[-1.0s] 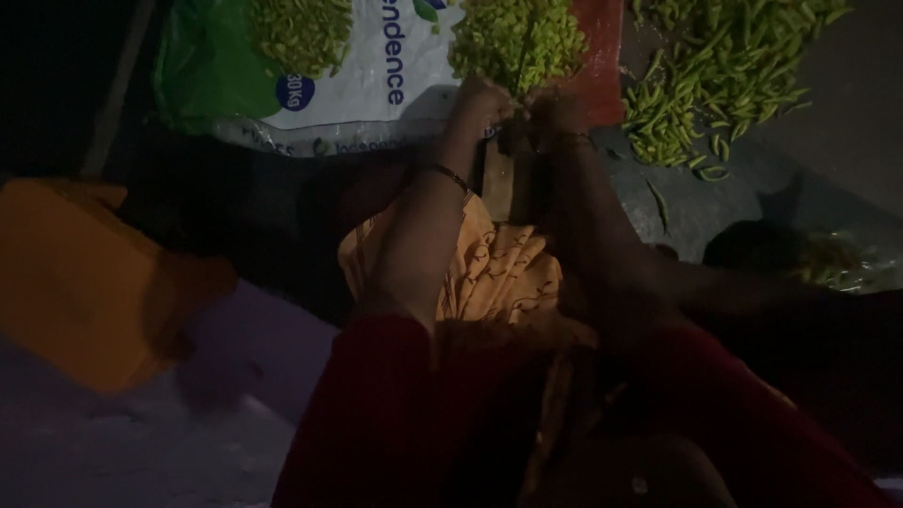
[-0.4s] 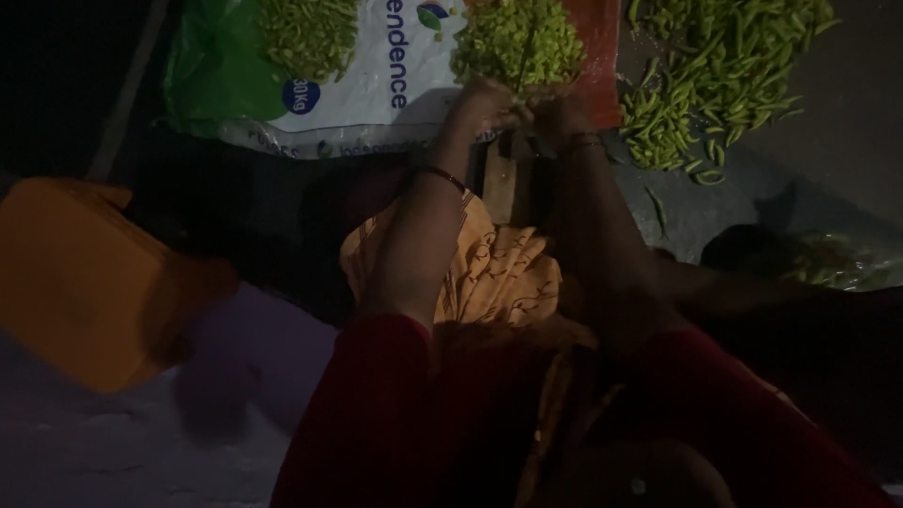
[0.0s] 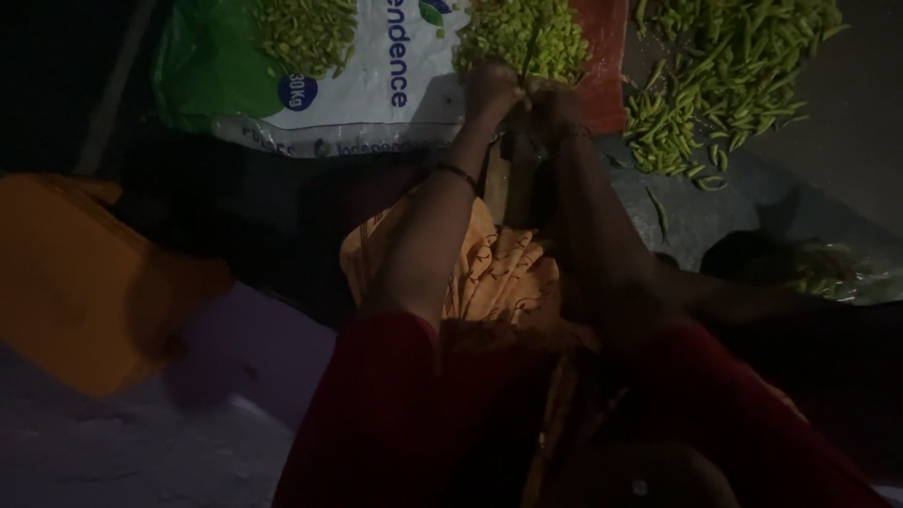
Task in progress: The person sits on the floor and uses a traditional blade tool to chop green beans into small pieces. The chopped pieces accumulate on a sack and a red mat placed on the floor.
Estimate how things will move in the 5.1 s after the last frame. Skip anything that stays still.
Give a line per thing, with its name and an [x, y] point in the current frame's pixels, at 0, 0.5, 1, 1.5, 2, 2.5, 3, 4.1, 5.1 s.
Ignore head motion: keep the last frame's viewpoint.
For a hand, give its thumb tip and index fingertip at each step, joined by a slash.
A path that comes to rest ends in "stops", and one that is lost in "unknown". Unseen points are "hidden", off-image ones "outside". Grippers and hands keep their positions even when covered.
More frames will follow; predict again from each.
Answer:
small bunch of green beans: [525, 96] [524, 104] [521, 71] [518, 113] [523, 62] [518, 117] [523, 51] [554, 77] [536, 83]
left hand: [528, 71]/[517, 74] [528, 79]/[529, 73] [531, 47]/[523, 39] [527, 89]/[523, 88] [526, 42]/[513, 16] [525, 101]/[524, 96] [518, 35]/[513, 8] [548, 67]/[538, 18] [539, 70]/[533, 72]
right hand: [522, 83]/[525, 80] [525, 102]/[530, 98] [538, 47]/[542, 54] [521, 99]/[522, 97] [542, 66]/[540, 62] [522, 107]/[519, 105] [556, 46]/[553, 32] [565, 65]/[559, 58] [547, 67]/[548, 71]

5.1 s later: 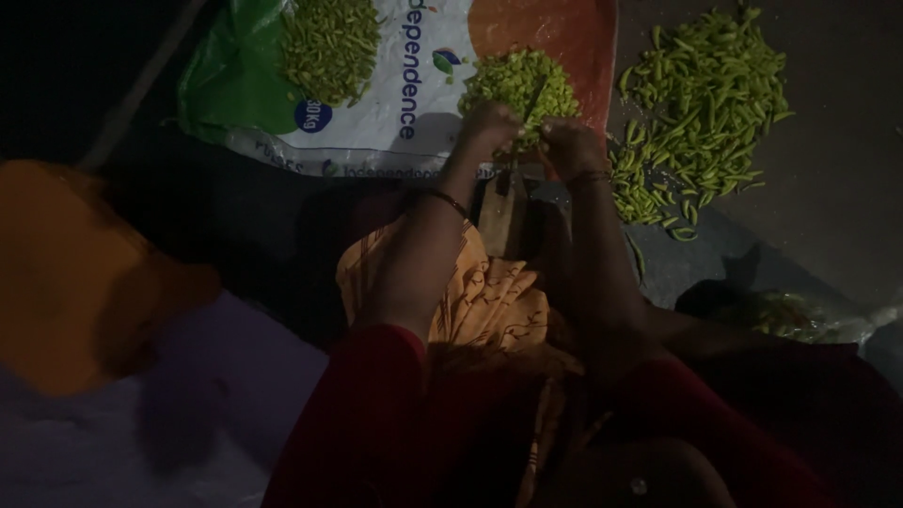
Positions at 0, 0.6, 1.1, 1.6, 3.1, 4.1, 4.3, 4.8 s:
small bunch of green beans: [531, 135] [523, 142] [517, 156] [523, 135] [527, 133] hidden hidden hidden
left hand: [534, 124]/[528, 127] [528, 128]/[523, 130] [519, 149]/[512, 143] [522, 108]/[522, 102] [536, 110]/[527, 97] [536, 120]/[524, 102] [546, 126]/[523, 92] [564, 179]/[560, 162]
right hand: [541, 123]/[542, 126] [531, 153]/[531, 141] [510, 150]/[520, 145] [536, 127]/[533, 119] [552, 106]/[532, 110] [629, 146]/[636, 150] [597, 166]/[605, 161] [641, 186]/[653, 178]

